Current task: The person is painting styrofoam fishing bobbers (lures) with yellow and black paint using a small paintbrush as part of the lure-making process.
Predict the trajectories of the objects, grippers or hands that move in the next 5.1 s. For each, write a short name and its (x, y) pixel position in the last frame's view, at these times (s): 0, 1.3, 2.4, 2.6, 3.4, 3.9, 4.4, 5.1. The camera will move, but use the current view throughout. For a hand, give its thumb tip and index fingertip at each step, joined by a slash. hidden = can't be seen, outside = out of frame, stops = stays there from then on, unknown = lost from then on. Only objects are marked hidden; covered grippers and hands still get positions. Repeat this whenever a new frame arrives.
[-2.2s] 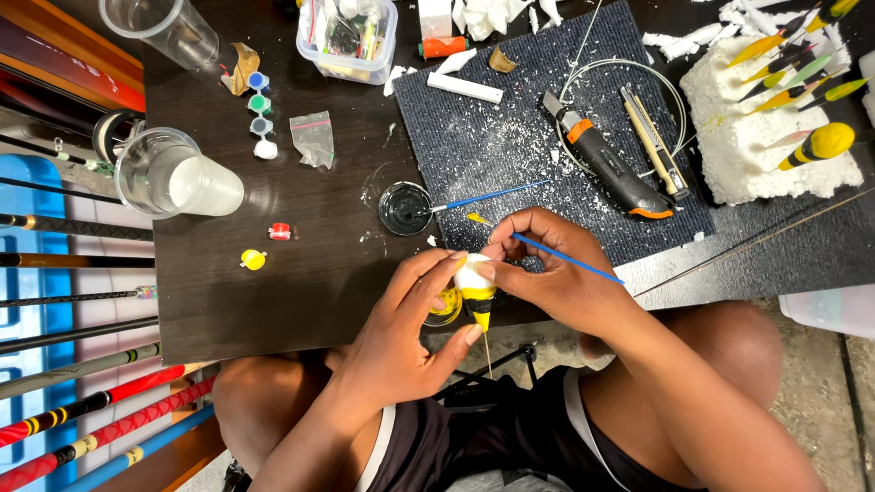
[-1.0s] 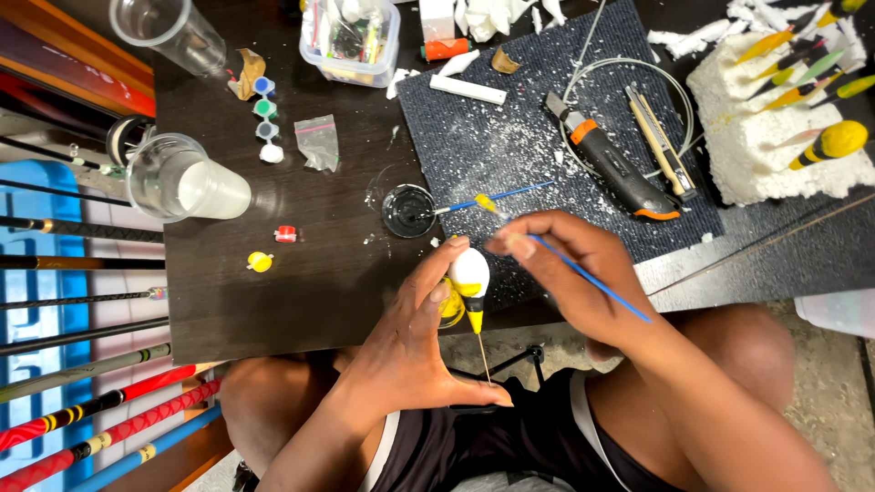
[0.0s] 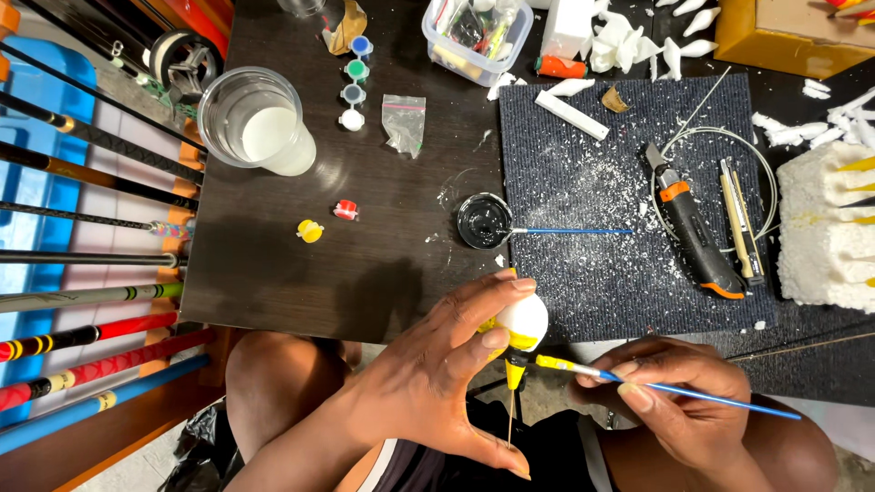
white, yellow and black foam bobber: (521, 336) (520, 342) (524, 317) (526, 315) (527, 310) (528, 309) (525, 314) (511, 339)
blue paintbrush with yellow tip: (664, 388) (675, 407) (679, 412) (679, 412) (665, 416) (667, 416) (709, 412) (672, 418)
left hand: (524, 477)/(502, 336) outside/(450, 322) (547, 426)/(530, 338) (547, 419)/(535, 339) (556, 412)/(547, 335) (557, 401)/(550, 333) (543, 445)/(517, 317) (492, 452)/(436, 305)
right hand: (628, 389)/(619, 378) (614, 389)/(612, 379) (610, 370)/(609, 360) (609, 374)/(606, 360) (599, 366)/(595, 358) (601, 362)/(595, 357) (635, 374)/(630, 368) (613, 407)/(606, 390)

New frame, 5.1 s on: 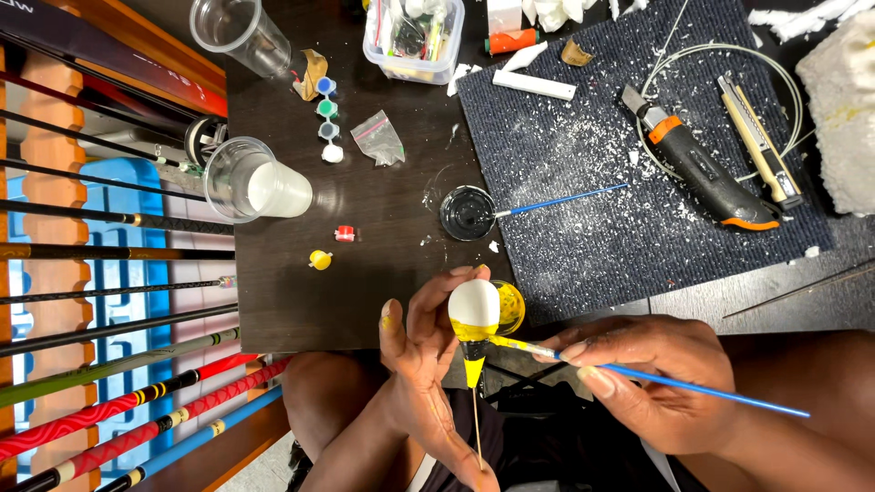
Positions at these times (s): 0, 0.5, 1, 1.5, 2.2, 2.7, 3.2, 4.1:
white, yellow and black foam bobber: (474, 325) (476, 328) (459, 329) (448, 328) (452, 322) (459, 321) (466, 321) (475, 325)
blue paintbrush with yellow tip: (645, 376) (637, 383) (625, 383) (623, 379) (617, 386) (644, 389) (623, 379) (632, 385)
left hand: (480, 433)/(388, 308) (474, 476)/(396, 296) (455, 478)/(387, 293) (437, 489)/(375, 285) (434, 486)/(377, 281) (454, 487)/(385, 290) (464, 491)/(393, 292) (482, 491)/(413, 301)
right hand: (585, 374)/(574, 358) (579, 373)/(568, 366) (568, 373)/(559, 367) (565, 365)/(556, 362) (562, 372)/(553, 365) (587, 373)/(584, 368) (570, 366)/(562, 358) (568, 370)/(564, 364)

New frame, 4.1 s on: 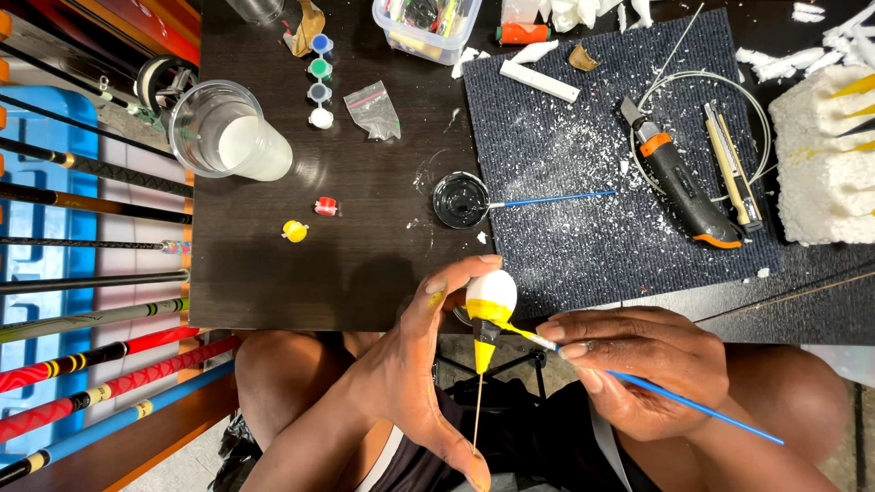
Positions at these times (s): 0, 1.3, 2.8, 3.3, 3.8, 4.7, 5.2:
white, yellow and black foam bobber: (489, 312) (485, 311) (566, 308) (529, 192) (504, 205) (475, 224) (480, 226)
blue paintbrush with yellow tip: (638, 383) (658, 384) (665, 286) (716, 269) (664, 286) (563, 324) (569, 324)
left hand: (476, 483)/(435, 279) (478, 474)/(483, 270) (526, 367)/(532, 379) (484, 255)/(502, 262) (451, 237)/(447, 255) (411, 268)/(413, 274) (416, 268)/(417, 269)
right hand: (575, 364)/(570, 358) (589, 358)/(588, 354) (612, 316)/(612, 255) (673, 263)/(663, 228) (608, 284)/(606, 272) (522, 323)/(517, 314) (526, 324)/(525, 320)

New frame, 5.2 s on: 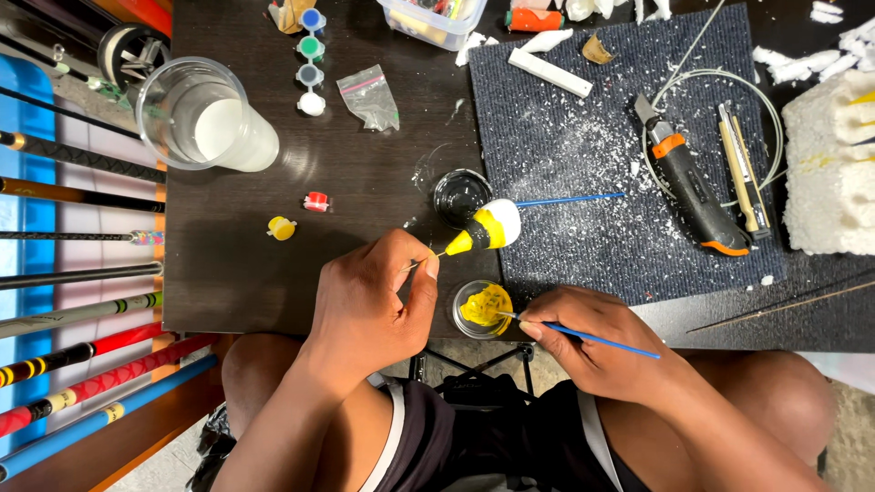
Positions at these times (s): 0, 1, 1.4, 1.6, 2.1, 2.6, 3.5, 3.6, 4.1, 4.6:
white, yellow and black foam bobber: (488, 228) (496, 219) (498, 213) (506, 222) (530, 253) (552, 264) (551, 257) stops
blue paintbrush with yellow tip: (577, 333) (586, 341) (586, 332) (617, 315) (736, 297) (657, 312) (616, 348) (618, 347) (616, 350) (622, 353)
left hand: (418, 271)/(420, 272) (431, 258)/(433, 259) (433, 256)/(435, 257) (435, 257)/(439, 261) (458, 266)/(457, 276) (504, 259)/(514, 247) (487, 273)/(518, 248) (489, 268)/(514, 250) (478, 259)/(510, 248) (472, 267)/(508, 251)
right hand: (532, 332)/(530, 327) (538, 331)/(531, 335) (540, 319)/(537, 327) (567, 320)/(559, 326) (705, 293)/(684, 274) (635, 300)/(620, 287) (598, 334)/(585, 314) (598, 331)/(589, 314) (597, 335)/(586, 317) (593, 331)/(576, 318)

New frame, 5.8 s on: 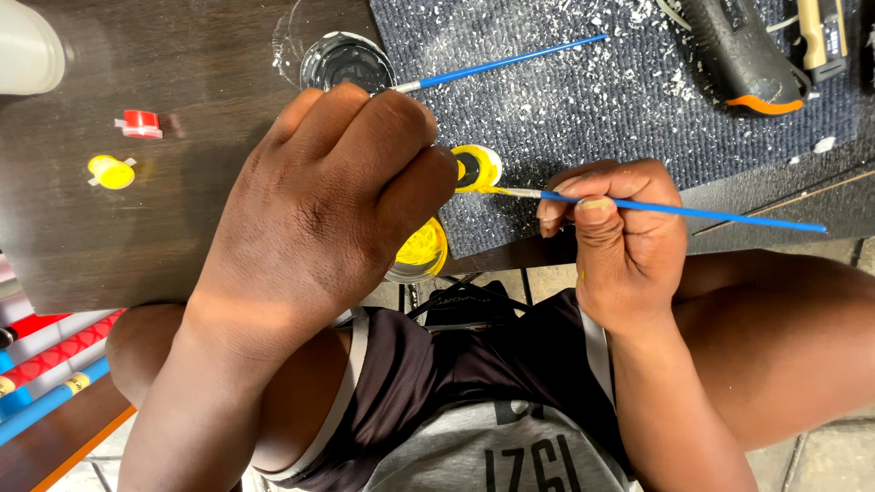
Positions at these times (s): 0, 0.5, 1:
blue paintbrush with yellow tip: (643, 206) (663, 199) (657, 207)
left hand: (410, 136)/(408, 185) (414, 135)/(408, 183) (392, 168)/(389, 180)
right hand: (595, 202)/(579, 195) (617, 195)/(607, 185) (627, 206)/(626, 197)

